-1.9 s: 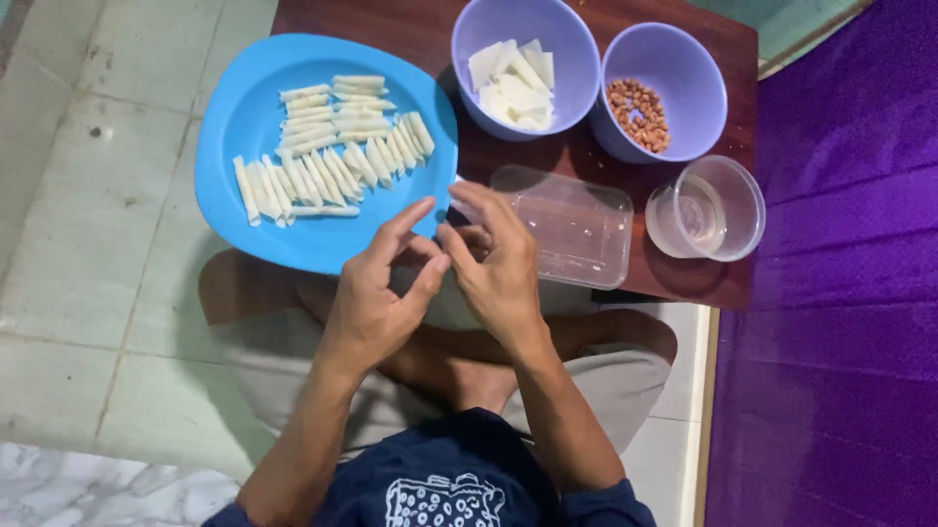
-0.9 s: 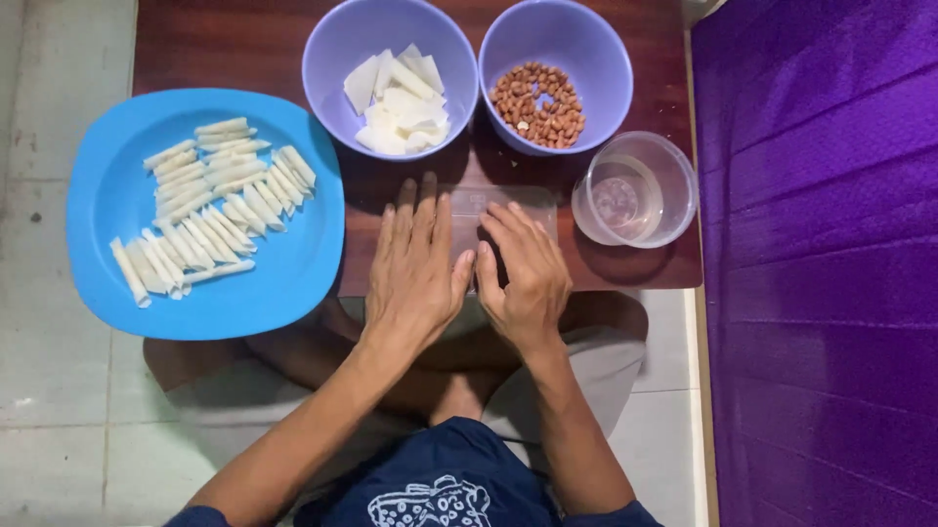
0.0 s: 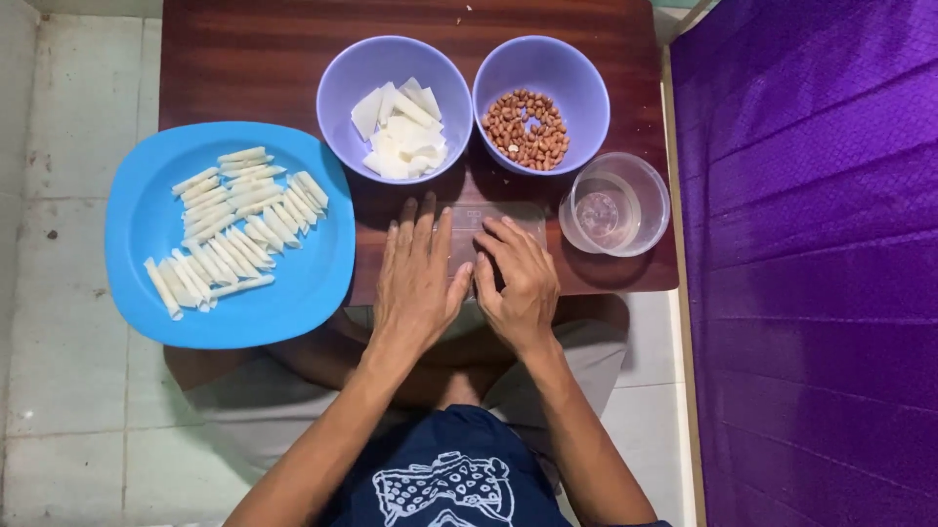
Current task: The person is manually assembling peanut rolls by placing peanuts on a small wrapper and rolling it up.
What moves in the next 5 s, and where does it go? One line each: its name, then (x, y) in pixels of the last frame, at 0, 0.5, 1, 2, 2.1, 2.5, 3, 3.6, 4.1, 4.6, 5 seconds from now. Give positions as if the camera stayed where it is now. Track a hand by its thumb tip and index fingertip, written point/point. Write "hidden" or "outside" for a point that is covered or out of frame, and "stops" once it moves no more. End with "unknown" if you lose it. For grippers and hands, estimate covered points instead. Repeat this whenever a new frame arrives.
left hand: (468, 263)/(447, 210) (539, 314)/(524, 226) (518, 287)/(479, 198) (352, 172)/(397, 152) (349, 181)/(363, 165) (251, 245)/(363, 235) (472, 281)/(442, 227) (475, 257)/(476, 241) (456, 252)/(467, 239) (459, 260)/(470, 252) (467, 264)/(471, 248)
right hand: (481, 251)/(473, 235) (501, 305)/(503, 211) (476, 340)/(456, 283) (457, 281)/(456, 266) (464, 250)/(464, 233) (424, 173)/(418, 163) (486, 264)/(484, 227) (479, 264)/(479, 244) (490, 255)/(483, 236) (488, 263)/(472, 262) (478, 264)/(475, 243)

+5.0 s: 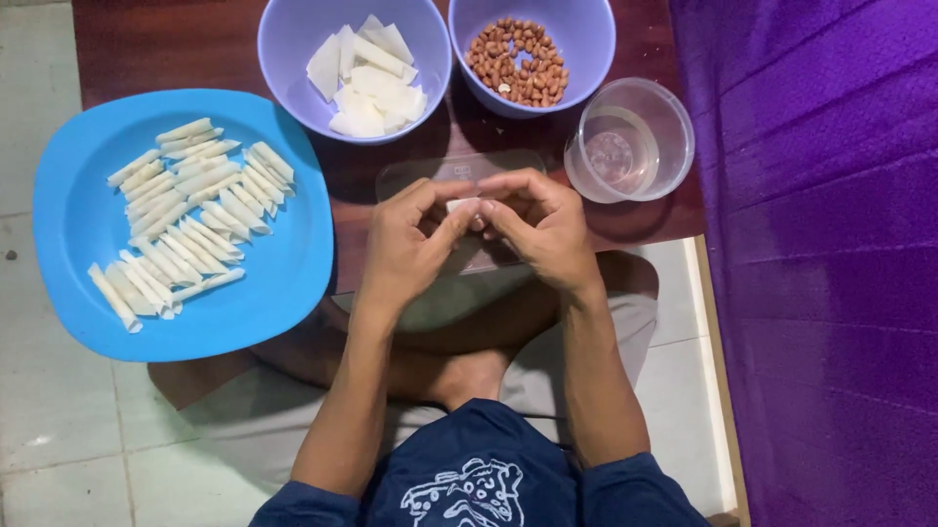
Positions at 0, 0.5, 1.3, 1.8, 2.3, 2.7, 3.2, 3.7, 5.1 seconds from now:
small white wrapper: (463, 208) (475, 212) (478, 206) (478, 194) (474, 200) (475, 192) (476, 216) (476, 207) (469, 207)
left hand: (475, 207)/(476, 187) (471, 204)/(479, 195) (466, 209)/(475, 187) (465, 193)/(476, 183) (469, 195)/(475, 194) (467, 201)/(469, 191) (475, 213)/(472, 187) (463, 203)/(467, 179) (438, 199)/(451, 183)
right hand: (487, 207)/(481, 183) (487, 206)/(481, 189) (500, 192)/(485, 179) (479, 218)/(481, 183) (483, 198)/(479, 198) (491, 197)/(493, 187) (483, 222)/(486, 211) (485, 209)/(496, 169) (482, 203)/(485, 177)

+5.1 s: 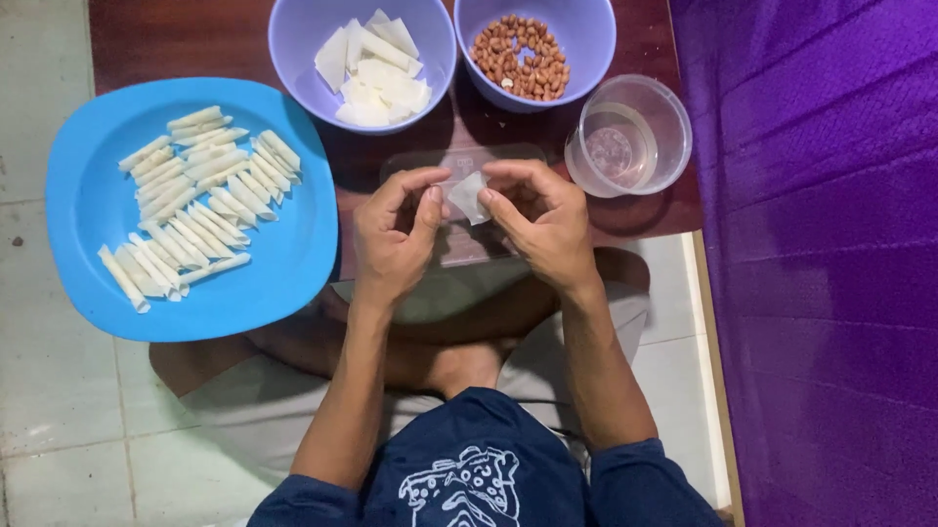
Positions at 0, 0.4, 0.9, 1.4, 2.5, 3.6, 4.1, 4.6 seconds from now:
left hand: (439, 190)/(452, 174) (440, 187)/(455, 171) (462, 187)/(477, 172) (492, 91)/(496, 16) (497, 102)/(497, 24) (456, 231)/(462, 221) (459, 230)/(461, 223) (462, 222)/(458, 223)
right hand: (482, 195)/(486, 170) (479, 220)/(469, 201) (503, 201)/(496, 185) (496, 86)/(501, 41) (558, 81)/(544, 71) (477, 227)/(472, 220) (472, 223)/(465, 219) (471, 225)/(463, 216)

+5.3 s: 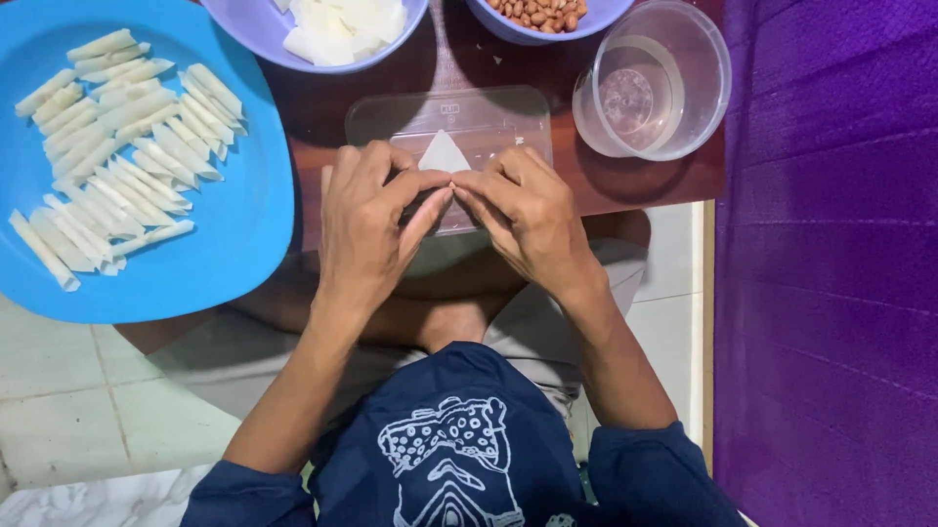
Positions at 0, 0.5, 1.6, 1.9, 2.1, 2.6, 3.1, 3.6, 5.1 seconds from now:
small white wrapper: (444, 157) (440, 159) (443, 160) (442, 159) (445, 158) (443, 160) (443, 162) (477, 197) (480, 206)
left hand: (450, 184)/(445, 186) (449, 185)/(439, 190) (446, 184)/(443, 185) (441, 183)/(439, 184) (443, 182)/(440, 180) (443, 183)/(437, 182) (441, 181)/(435, 180) (469, 205)/(480, 175) (486, 218)/(485, 211)
right hand: (462, 187)/(450, 184) (456, 185)/(451, 184) (452, 184)/(456, 180) (452, 181)/(451, 181) (451, 181)/(449, 177) (449, 183)/(445, 178) (449, 178)/(448, 175) (480, 185)/(467, 191) (490, 215)/(490, 194)

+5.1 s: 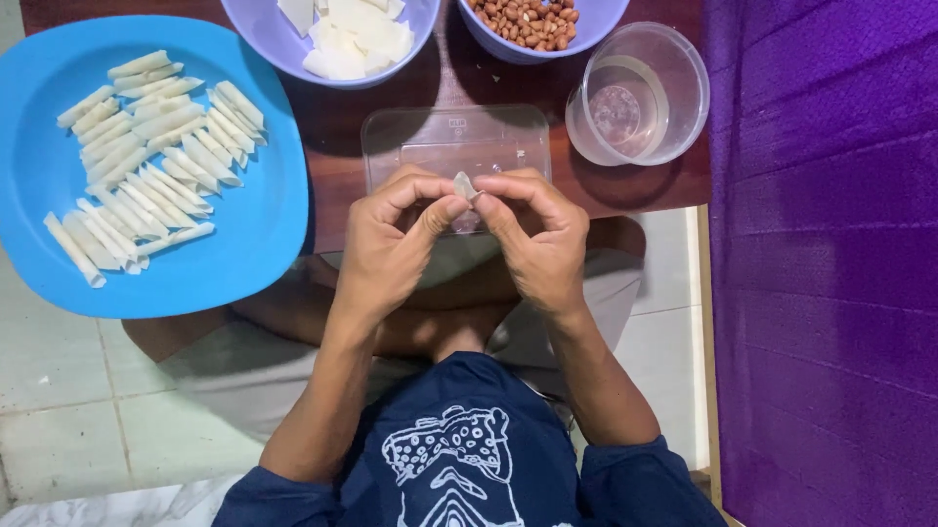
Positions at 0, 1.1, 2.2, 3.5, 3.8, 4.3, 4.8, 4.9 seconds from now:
small white wrapper: (465, 189) (473, 206) (508, 193) (557, 176) (562, 188) (576, 217) (580, 233) (580, 233)
left hand: (472, 203)/(471, 198) (489, 222)/(467, 212) (508, 221)/(502, 209) (545, 204)/(542, 207) (552, 214)/(550, 212) (561, 246)/(561, 242) (557, 260)/(564, 260) (557, 261)/(563, 259)
right hand: (476, 200)/(476, 182) (492, 208)/(471, 204) (516, 206)/(508, 197) (668, 172)/(636, 179) (623, 198)/(635, 190) (574, 228)/(576, 233) (578, 232)/(577, 251) (578, 232)/(578, 252)

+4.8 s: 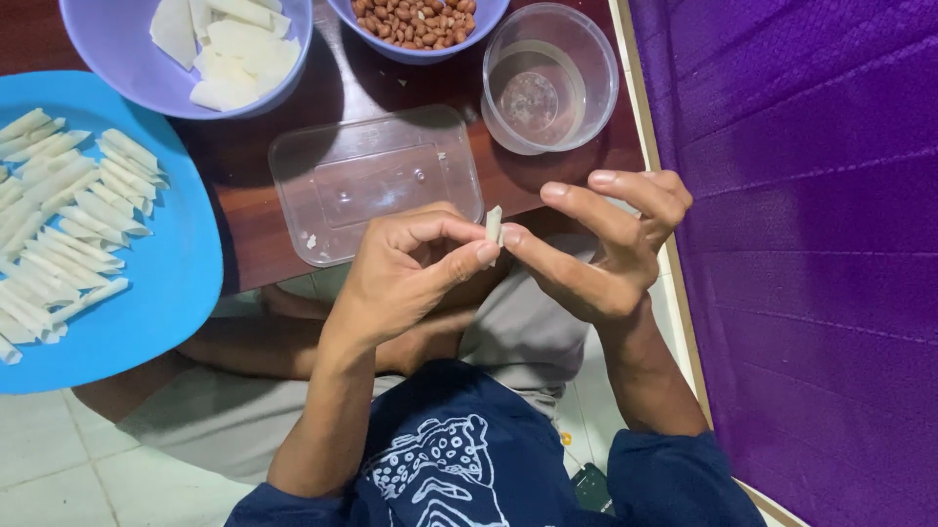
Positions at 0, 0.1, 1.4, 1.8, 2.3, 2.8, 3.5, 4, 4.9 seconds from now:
small white wrapper: (494, 227) (494, 227) (472, 215) (468, 218) (466, 227) (415, 253) (82, 365) (97, 362) (97, 362)
purple bowl of wrappers: (186, 29) (186, 29) (186, 29) (186, 29) (186, 29) (186, 29) (186, 29) (186, 29) (210, 82)
left hand: (487, 255)/(494, 254) (488, 256)/(494, 253) (479, 241)/(473, 231) (478, 241)/(468, 231) (481, 247)/(467, 235) (412, 296)/(379, 277) outside outside (110, 148)/(126, 148)
right hand: (502, 223)/(503, 244) (502, 223)/(505, 244) (493, 236)/(478, 218) (486, 240)/(469, 229) (494, 242)/(478, 223) (407, 272)/(399, 266) (28, 400)/(17, 396) (37, 399)/outside (237, 230)/(216, 215)

